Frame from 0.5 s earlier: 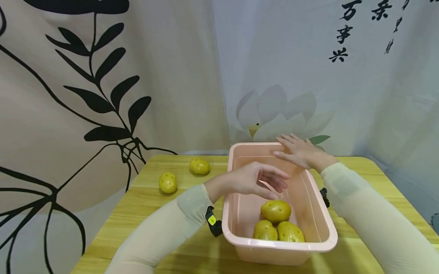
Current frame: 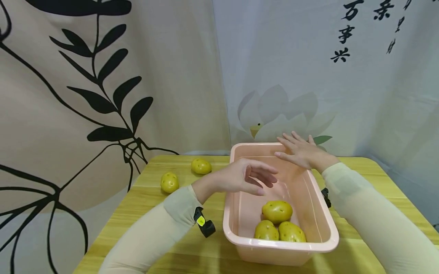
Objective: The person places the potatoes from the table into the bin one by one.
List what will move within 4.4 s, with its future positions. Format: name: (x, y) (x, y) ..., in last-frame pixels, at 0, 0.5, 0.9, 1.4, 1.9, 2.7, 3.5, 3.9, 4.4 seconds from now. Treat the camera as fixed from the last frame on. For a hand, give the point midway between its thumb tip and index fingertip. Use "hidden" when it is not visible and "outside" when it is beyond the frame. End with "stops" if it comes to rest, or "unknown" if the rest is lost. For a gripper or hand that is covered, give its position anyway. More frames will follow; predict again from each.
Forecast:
left hand: (267, 183) (249, 174) (231, 169) (208, 162) (192, 159) (175, 165) (173, 170) (174, 173) (178, 174)

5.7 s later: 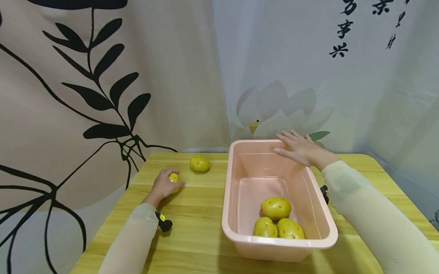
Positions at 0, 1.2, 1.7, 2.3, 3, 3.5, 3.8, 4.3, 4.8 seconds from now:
yellow potato: (173, 180) (197, 196) (194, 195) (192, 195) (193, 191) (193, 190) (192, 190) (190, 190) (188, 191)
left hand: (178, 177) (203, 197) (199, 193) (193, 192) (197, 189) (197, 189) (197, 189) (195, 188) (193, 185)

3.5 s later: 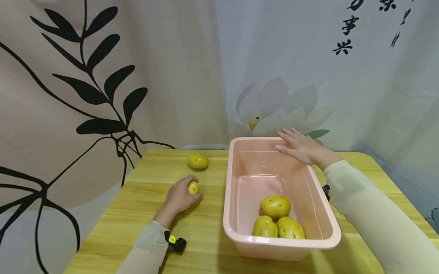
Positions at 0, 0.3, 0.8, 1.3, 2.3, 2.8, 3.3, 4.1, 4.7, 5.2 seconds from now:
yellow potato: (193, 189) (192, 188) (190, 188) (188, 189) (185, 187) (186, 186) (185, 184) (194, 177) (207, 174) (220, 172)
left hand: (196, 187) (196, 187) (194, 186) (192, 183) (189, 176) (188, 174) (187, 173) (195, 166) (210, 162) (223, 160)

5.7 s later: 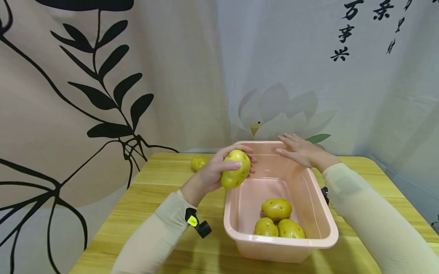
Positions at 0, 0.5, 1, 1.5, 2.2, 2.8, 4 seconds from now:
yellow potato: (235, 169) (249, 170) (256, 179) (260, 187) (260, 193) (259, 197) (261, 204)
left hand: (243, 159) (261, 162) (271, 175) (275, 187) (275, 192) (274, 199) (274, 209)

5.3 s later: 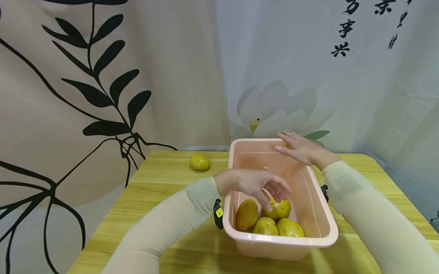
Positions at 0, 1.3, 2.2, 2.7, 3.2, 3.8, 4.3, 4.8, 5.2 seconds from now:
left hand: (276, 201) (279, 193) (263, 180) (246, 172) (226, 158) (208, 144) (202, 153) (204, 161) (203, 162)

